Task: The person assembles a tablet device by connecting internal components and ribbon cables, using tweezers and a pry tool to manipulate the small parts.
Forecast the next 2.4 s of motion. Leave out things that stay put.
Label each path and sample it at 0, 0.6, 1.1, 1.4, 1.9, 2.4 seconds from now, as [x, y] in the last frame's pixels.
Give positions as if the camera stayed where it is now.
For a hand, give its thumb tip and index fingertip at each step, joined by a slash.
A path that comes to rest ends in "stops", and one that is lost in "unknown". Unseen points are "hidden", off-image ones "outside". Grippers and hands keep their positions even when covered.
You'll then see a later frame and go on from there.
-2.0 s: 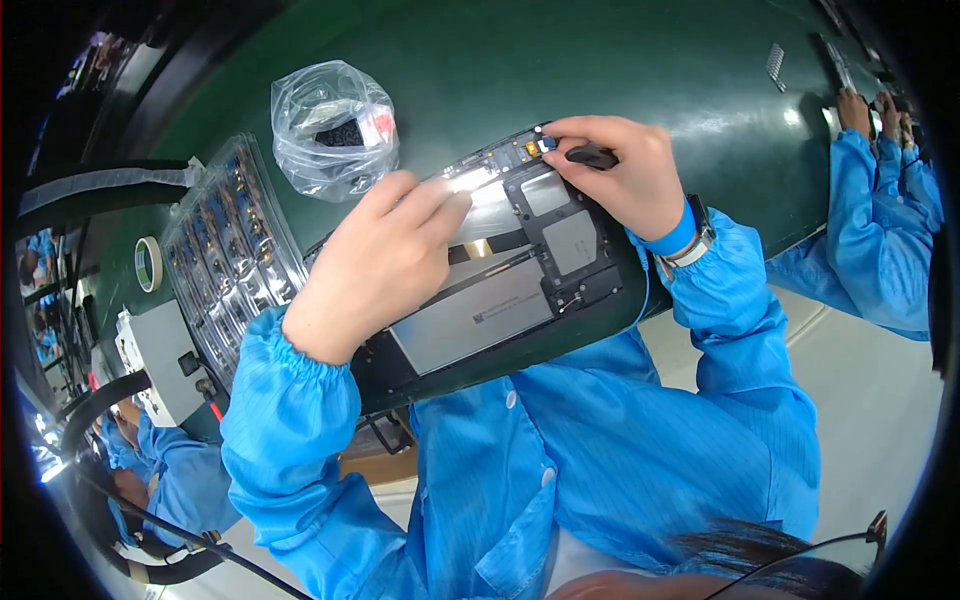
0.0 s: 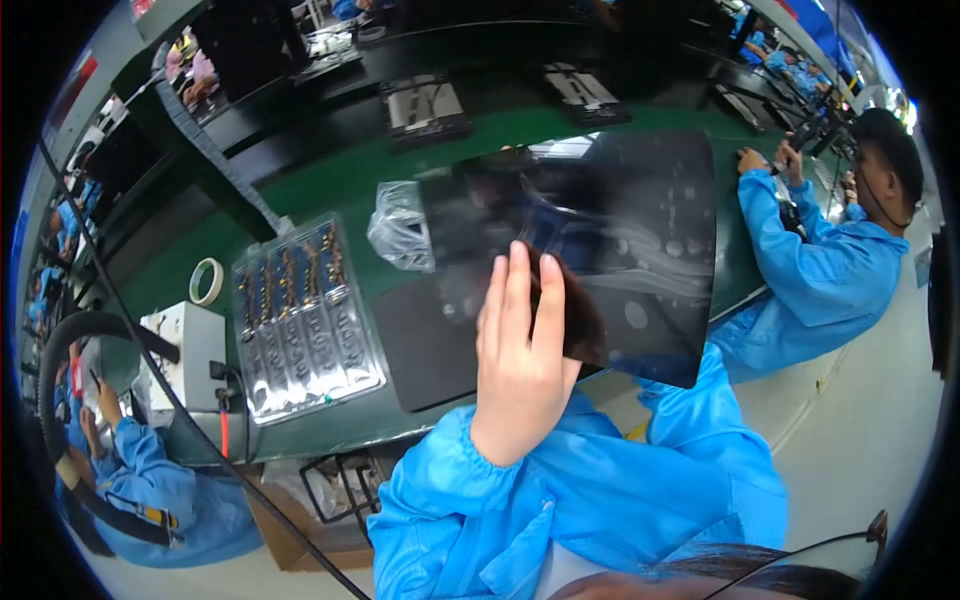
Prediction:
tablet with exposed internals: [570, 252] [580, 261] [476, 335] [473, 336] [495, 329] [397, 94]
black tweezers: hidden hidden [499, 278] [492, 307] hidden hidden
black rectangular mat: [438, 342] [438, 342] [455, 333] [465, 328] [479, 320] [394, 117]
left hand: [559, 337]/[554, 257] [563, 337]/[579, 277] [519, 367]/[521, 340] [506, 430]/[518, 406] [432, 422]/[409, 398] [548, 416]/[557, 359]
right hand: [657, 216]/[641, 186] [515, 137]/[496, 105] [508, 279]/[477, 260] [510, 285]/[475, 270] [595, 326]/[593, 292] [476, 84]/[478, 96]

